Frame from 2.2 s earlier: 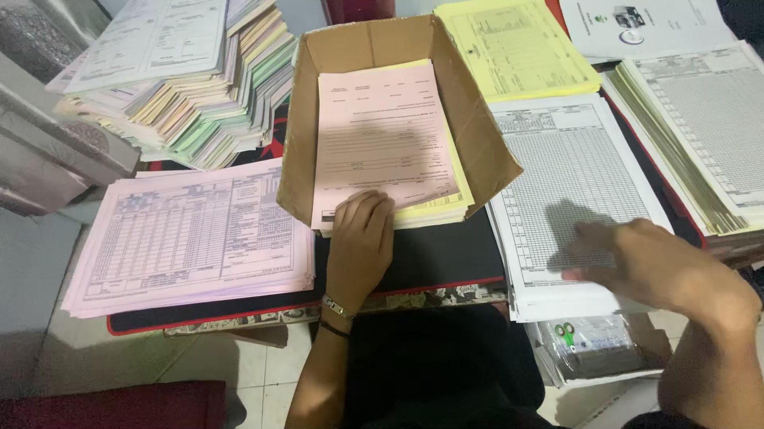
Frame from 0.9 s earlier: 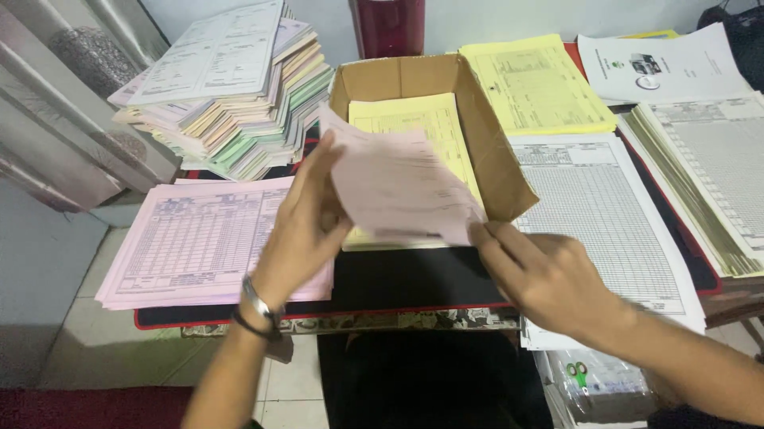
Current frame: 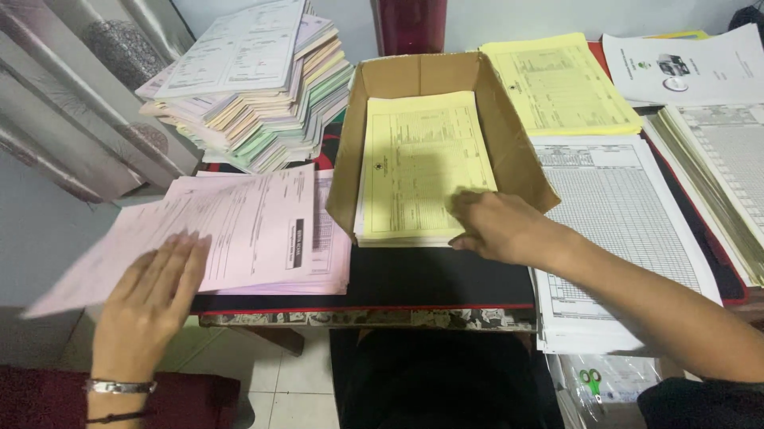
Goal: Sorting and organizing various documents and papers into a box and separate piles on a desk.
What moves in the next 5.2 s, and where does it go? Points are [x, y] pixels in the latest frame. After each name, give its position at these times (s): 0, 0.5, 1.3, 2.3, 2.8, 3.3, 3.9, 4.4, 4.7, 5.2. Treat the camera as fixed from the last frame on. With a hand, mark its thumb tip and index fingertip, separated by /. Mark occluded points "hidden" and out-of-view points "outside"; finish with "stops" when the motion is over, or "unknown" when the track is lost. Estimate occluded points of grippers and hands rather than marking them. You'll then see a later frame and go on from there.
pink form with black label: [197, 238] [232, 239] [239, 233] stops
yellow printed form: [424, 164] [421, 165] [423, 161] [434, 163] [489, 99] [564, 41] [555, 84] stops
white four-panel form: hidden hidden hidden [420, 223] [420, 223] [420, 223] [426, 162] stops
left hand: [181, 276]/[202, 240] [220, 275]/[241, 250] [242, 278]/[253, 250] [383, 291]/[378, 264] [449, 234]/[440, 211] [448, 230]/[426, 207] [427, 224]/[426, 207] [408, 223]/[420, 213] [412, 223]/[423, 217] [421, 225]/[430, 222]
right hand: [455, 247]/[467, 227] [457, 243]/[470, 232] [463, 236]/[468, 233] [492, 222]/[469, 195] [548, 126]/[523, 109] [597, 101]/[591, 81] [576, 124]/[567, 113] [579, 132]/[570, 115] [585, 127]/[593, 117] [473, 200]/[458, 191]

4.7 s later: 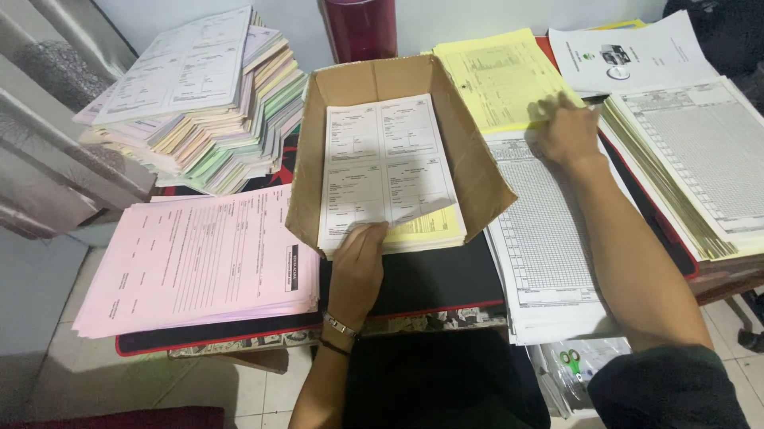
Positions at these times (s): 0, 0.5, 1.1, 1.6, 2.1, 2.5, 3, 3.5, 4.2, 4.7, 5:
white four-panel form: [387, 169] [382, 167] [378, 158] [447, 162] [675, 141] [572, 216] [563, 214] [564, 216] [545, 218] stops
left hand: [379, 234]/[389, 227] [387, 236]/[395, 232] [405, 243]/[405, 227] [402, 245]/[400, 236] [403, 244]/[399, 233] [404, 246]/[400, 236] [406, 246]/[401, 233] [405, 246]/[401, 236] [391, 244]/[394, 239] stops
right hand: [541, 123]/[547, 112] [436, 206]/[421, 198] [432, 209]/[426, 208] [505, 222]/[489, 192] [696, 269]/[687, 244] [641, 300]/[633, 285] [635, 302]/[629, 286] [636, 307]/[624, 290] [535, 282]/[513, 254] [440, 249]/[409, 236] [421, 242]/[415, 236]

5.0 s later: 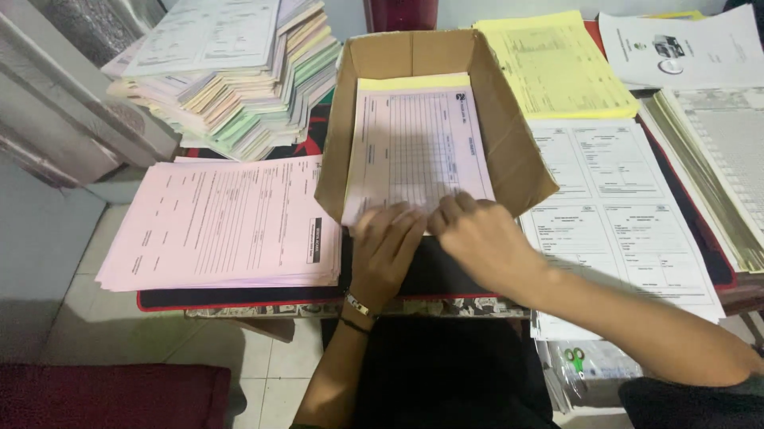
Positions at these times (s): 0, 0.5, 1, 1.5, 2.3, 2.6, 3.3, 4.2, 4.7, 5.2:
white four-panel form: [600, 209] [600, 209] [600, 209] [600, 209] [600, 209] [600, 209] [600, 209] [600, 209] [600, 209] [625, 200]
pink form with table: [415, 157] [406, 172] [249, 165] [193, 222] [233, 224] stops
yellow printed form: [412, 82] [412, 82] [412, 82] [416, 153] [418, 130] [472, 103] [630, 34] [554, 64] stops
left hand: [420, 227]/[427, 218] [352, 172]/[376, 129] [237, 206]/[275, 193] [180, 271]/[201, 245] [243, 283]/[239, 245] [344, 300]/[334, 257] [455, 243]/[444, 208] [450, 241]/[443, 209] [445, 242]/[438, 210] [444, 239]/[441, 209]
right hand: [453, 227]/[446, 220] [502, 252]/[489, 232] [436, 213]/[435, 174] [440, 234]/[454, 220] [474, 175]/[473, 177] [566, 96]/[551, 101] [648, 76]/[636, 64] [602, 104]/[593, 96] [565, 224]/[572, 185] [561, 305]/[545, 262]

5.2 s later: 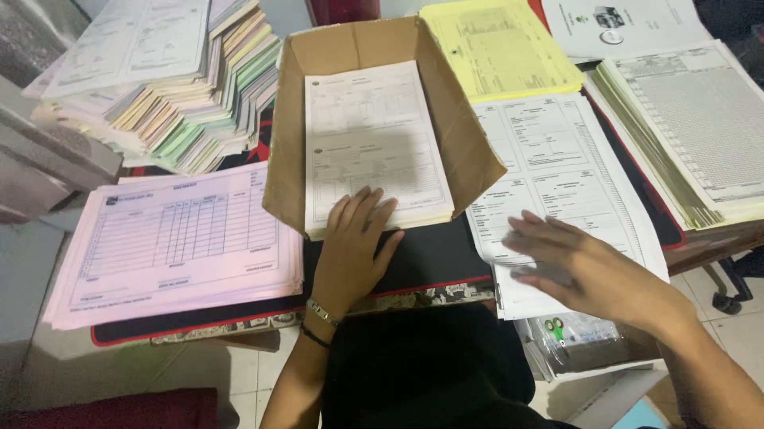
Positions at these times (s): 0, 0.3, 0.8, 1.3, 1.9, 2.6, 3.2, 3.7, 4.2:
white four-panel form: [552, 179] [556, 184] [552, 187] [571, 188] [570, 197] [531, 192] stops
left hand: [401, 233]/[395, 203] [400, 234]/[394, 203] [460, 278]/[476, 257] [487, 272]/[495, 252] [479, 278]/[499, 247] [448, 252]/[451, 231] [362, 226]/[366, 210] [358, 219]/[366, 207] [363, 218]/[369, 205]
right hand: [520, 284]/[501, 244] [530, 271]/[527, 248] [612, 213]/[631, 181] [621, 220]/[647, 194] [629, 218]/[640, 194] [615, 220]/[635, 192] [435, 225]/[429, 211] [413, 214]/[421, 218] [409, 199]/[413, 204]

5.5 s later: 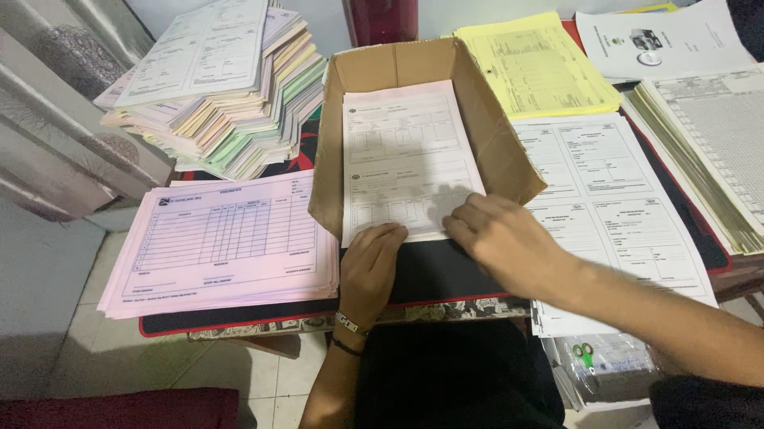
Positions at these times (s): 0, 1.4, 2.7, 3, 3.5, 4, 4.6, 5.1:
white form with two tables: [408, 164] [477, 160] [597, 207] [599, 209] [592, 209] [600, 211] stops
blank pink sheet with blue smudge: hidden [413, 161] [413, 161] [413, 161] [413, 161] [407, 156] [406, 163] [402, 142]
left hand: [398, 232]/[409, 227] [389, 229]/[388, 221] [415, 241]/[409, 216] [416, 240]/[409, 217] [414, 242]/[409, 220] [380, 237]/[397, 217] [388, 235]/[400, 226] [385, 225]/[360, 208]
right hand: [472, 239]/[451, 231] [547, 223]/[523, 187] [663, 284]/[648, 268] [664, 320]/[655, 275] [640, 303]/[636, 277] [598, 279]/[603, 245] [443, 232]/[438, 230] [443, 211]/[443, 208]

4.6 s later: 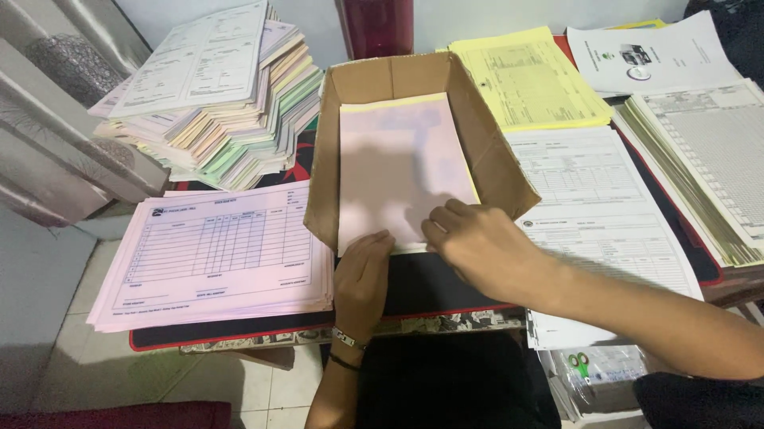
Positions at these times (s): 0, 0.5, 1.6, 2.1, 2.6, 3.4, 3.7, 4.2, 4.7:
blank pink sheet with blue smudge: [402, 173] [399, 153] [237, 250] [210, 271] [222, 255] stops
yellow printed form: hidden [396, 224] [396, 224] [407, 173] [408, 167] [412, 156] [465, 101] [503, 14] [519, 68]
left hand: [385, 245]/[397, 236] [382, 234]/[357, 217] [203, 275]/[213, 259] [194, 304]/[209, 279] [228, 299]/[235, 265] [264, 313]/[254, 270] [268, 309]/[256, 270] [264, 308]/[252, 271] [261, 307]/[249, 273]
right hand: [440, 241]/[434, 239] [439, 220]/[439, 217] [438, 230]/[425, 213] [446, 247]/[438, 226] [446, 236]/[456, 237] [473, 183]/[470, 186] [511, 118]/[494, 106] outside/[642, 44] [575, 100]/[567, 90]

